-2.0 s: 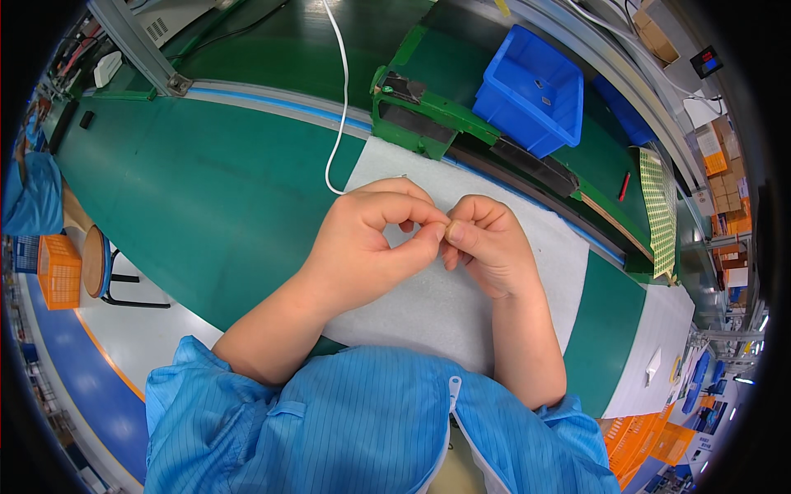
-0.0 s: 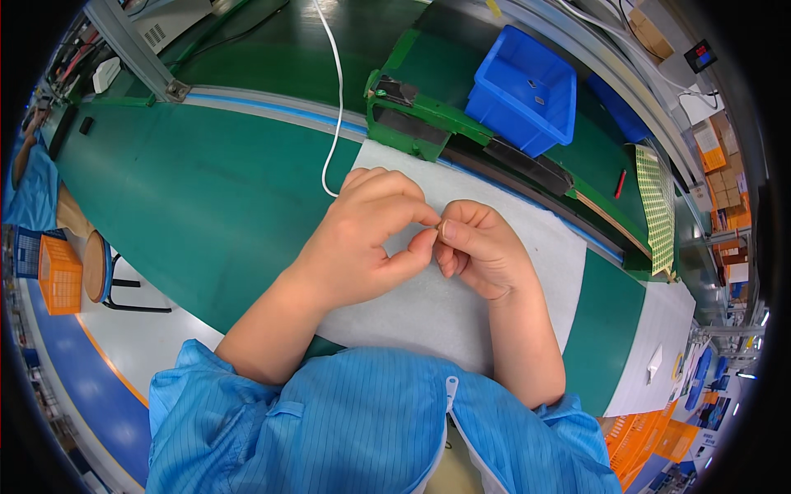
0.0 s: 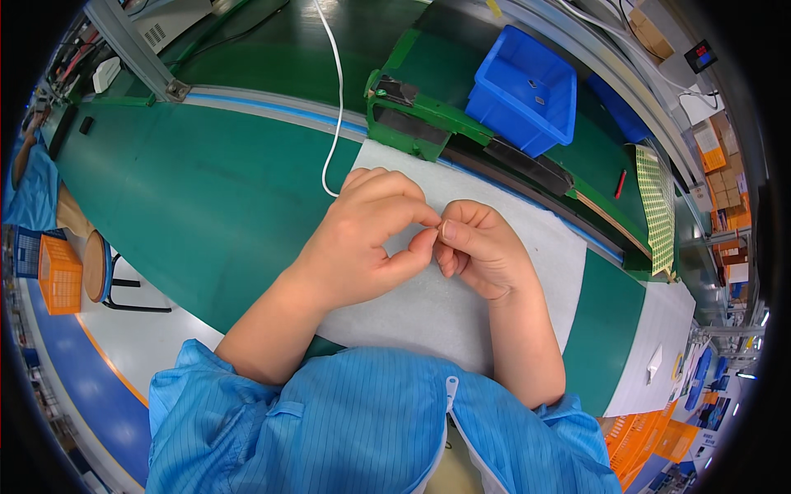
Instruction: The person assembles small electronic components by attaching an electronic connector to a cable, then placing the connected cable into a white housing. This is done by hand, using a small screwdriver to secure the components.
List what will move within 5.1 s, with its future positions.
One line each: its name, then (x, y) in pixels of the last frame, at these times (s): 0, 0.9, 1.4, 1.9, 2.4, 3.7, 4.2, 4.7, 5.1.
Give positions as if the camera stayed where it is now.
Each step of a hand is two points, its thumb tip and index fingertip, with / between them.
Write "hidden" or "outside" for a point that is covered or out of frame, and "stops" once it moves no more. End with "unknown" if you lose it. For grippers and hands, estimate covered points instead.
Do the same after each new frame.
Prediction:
left hand: (419, 234)/(428, 223) (411, 229)/(415, 225) (420, 233)/(427, 224) (414, 242)/(414, 238) (401, 229)/(406, 228) (430, 203)/(432, 193) (439, 208)/(444, 200) (442, 205)/(445, 197) (443, 199)/(448, 199)
right hand: (445, 222)/(447, 235) (432, 228)/(440, 237) (445, 222)/(447, 232) (434, 232)/(445, 238) (426, 238)/(437, 244) (447, 197)/(445, 210) (448, 200)/(444, 207) (447, 192)/(445, 204) (447, 193)/(448, 204)

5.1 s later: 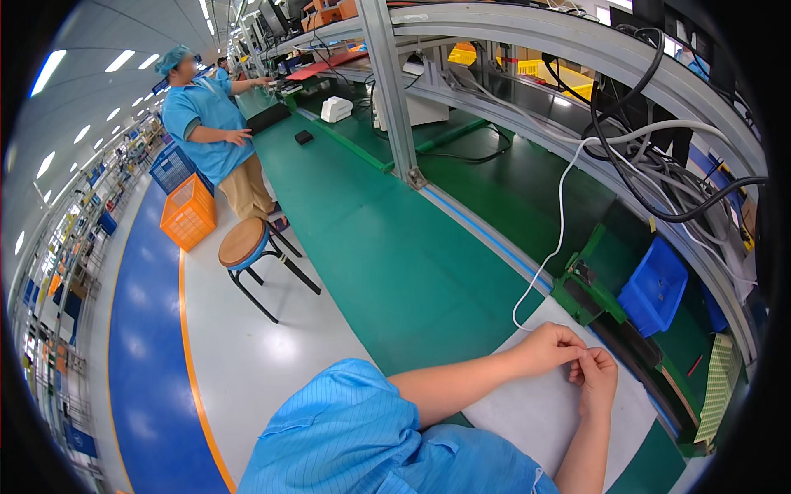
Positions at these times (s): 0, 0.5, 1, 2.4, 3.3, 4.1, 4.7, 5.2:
left hand: (582, 351)/(584, 353) (581, 350)/(583, 355) (578, 352)/(576, 355) (577, 350)/(576, 348) (568, 348)/(570, 345) (576, 370)/(586, 366) (566, 365)/(573, 362) (563, 363)/(563, 362)
right hand: (584, 349)/(581, 357) (585, 352)/(582, 360) (582, 353)/(580, 361) (589, 348)/(582, 352) (652, 399)/(620, 392) (585, 369)/(603, 370) (574, 369)/(592, 370) (573, 365)/(586, 369)

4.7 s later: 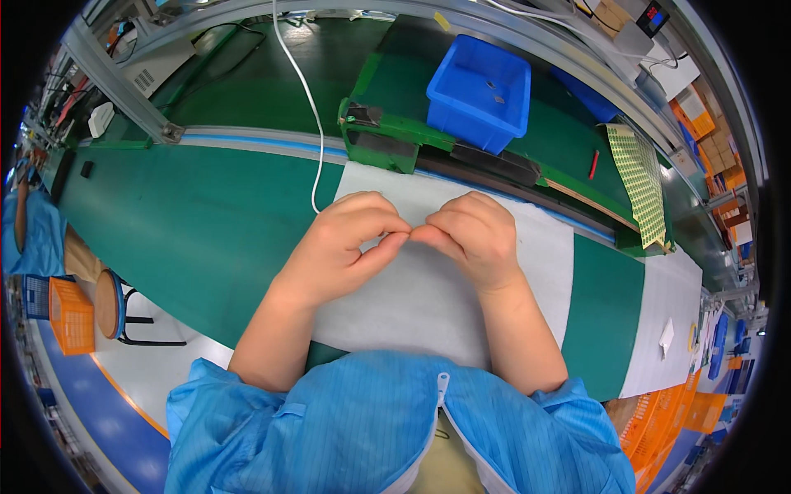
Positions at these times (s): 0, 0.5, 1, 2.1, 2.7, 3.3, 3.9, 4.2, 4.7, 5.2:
left hand: (398, 239)/(404, 232) (397, 235)/(395, 235) (398, 225)/(395, 224) (414, 235)/(414, 220) (412, 224)/(414, 210) (418, 206)/(421, 222) (409, 212)/(404, 222) (411, 214)/(406, 221) (401, 218)/(400, 224) (401, 220)/(409, 234)
right hand: (414, 237)/(441, 228) (414, 231)/(436, 226) (432, 205)/(433, 206) (456, 202)/(443, 220) (442, 203)/(427, 221) (437, 213)/(435, 212) (424, 225)/(423, 216) (424, 229)/(422, 221) (417, 231)/(414, 224) (422, 235)/(413, 226)

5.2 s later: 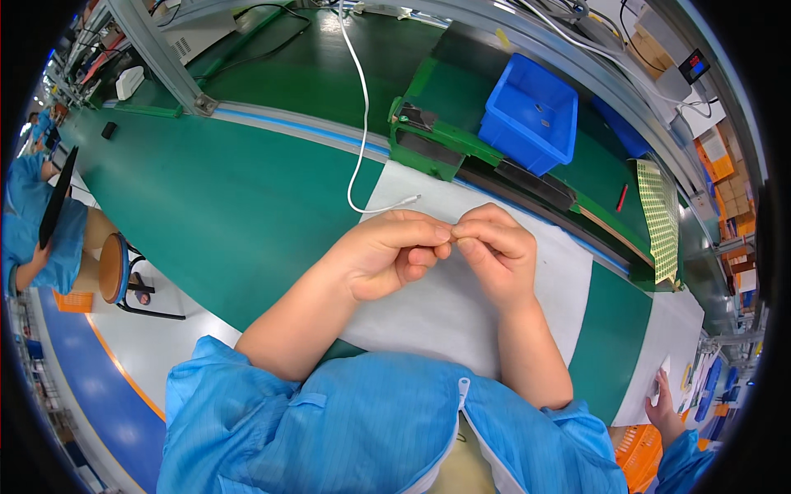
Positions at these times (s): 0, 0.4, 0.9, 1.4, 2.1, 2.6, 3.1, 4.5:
left hand: (441, 225)/(447, 240) (441, 224)/(448, 236) (438, 230)/(439, 237) (440, 224)/(442, 235) (389, 206)/(398, 215) (377, 197)/(392, 207) (462, 225)/(461, 225) (456, 216)/(450, 216)
right hand: (459, 243)/(453, 233) (456, 241)/(451, 230) (452, 244)/(445, 235) (455, 241)/(449, 231) (440, 243)/(434, 237) (439, 246)/(432, 243) (472, 228)/(470, 227) unknown

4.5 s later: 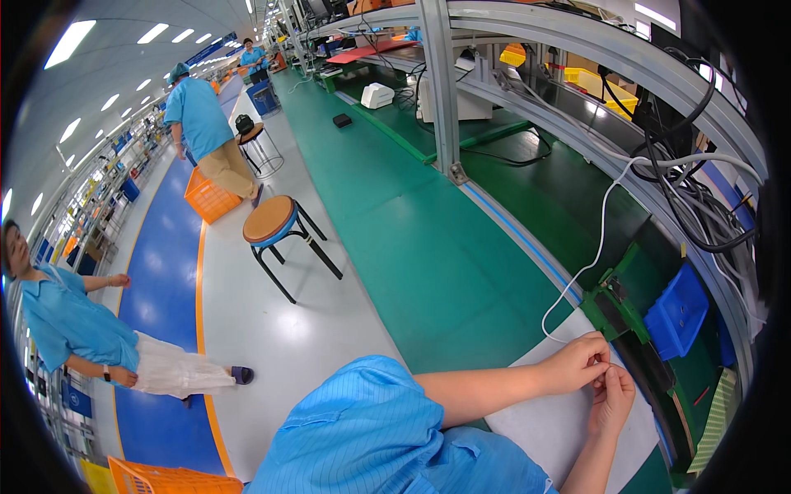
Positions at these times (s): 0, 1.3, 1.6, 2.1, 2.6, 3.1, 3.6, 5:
left hand: (604, 367)/(600, 366) (600, 364)/(598, 363) (600, 364)/(597, 364) (576, 285)/(577, 263) (294, 138)/(266, 132) outside unknown

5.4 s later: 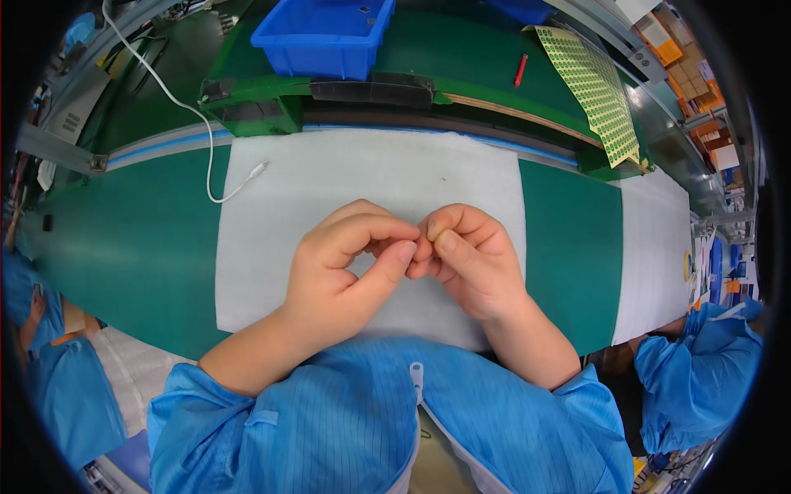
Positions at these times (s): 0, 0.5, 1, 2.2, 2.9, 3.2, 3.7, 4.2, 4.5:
left hand: (404, 249)/(411, 234) (409, 257)/(416, 246) (408, 271)/(425, 264) (401, 261)/(410, 273) (401, 260)/(410, 265) (398, 257)/(409, 259) (392, 248)/(403, 251) (396, 246)/(403, 248) (390, 245)/(397, 248)
right hand: (450, 232)/(429, 238) (445, 254)/(430, 247) unknown

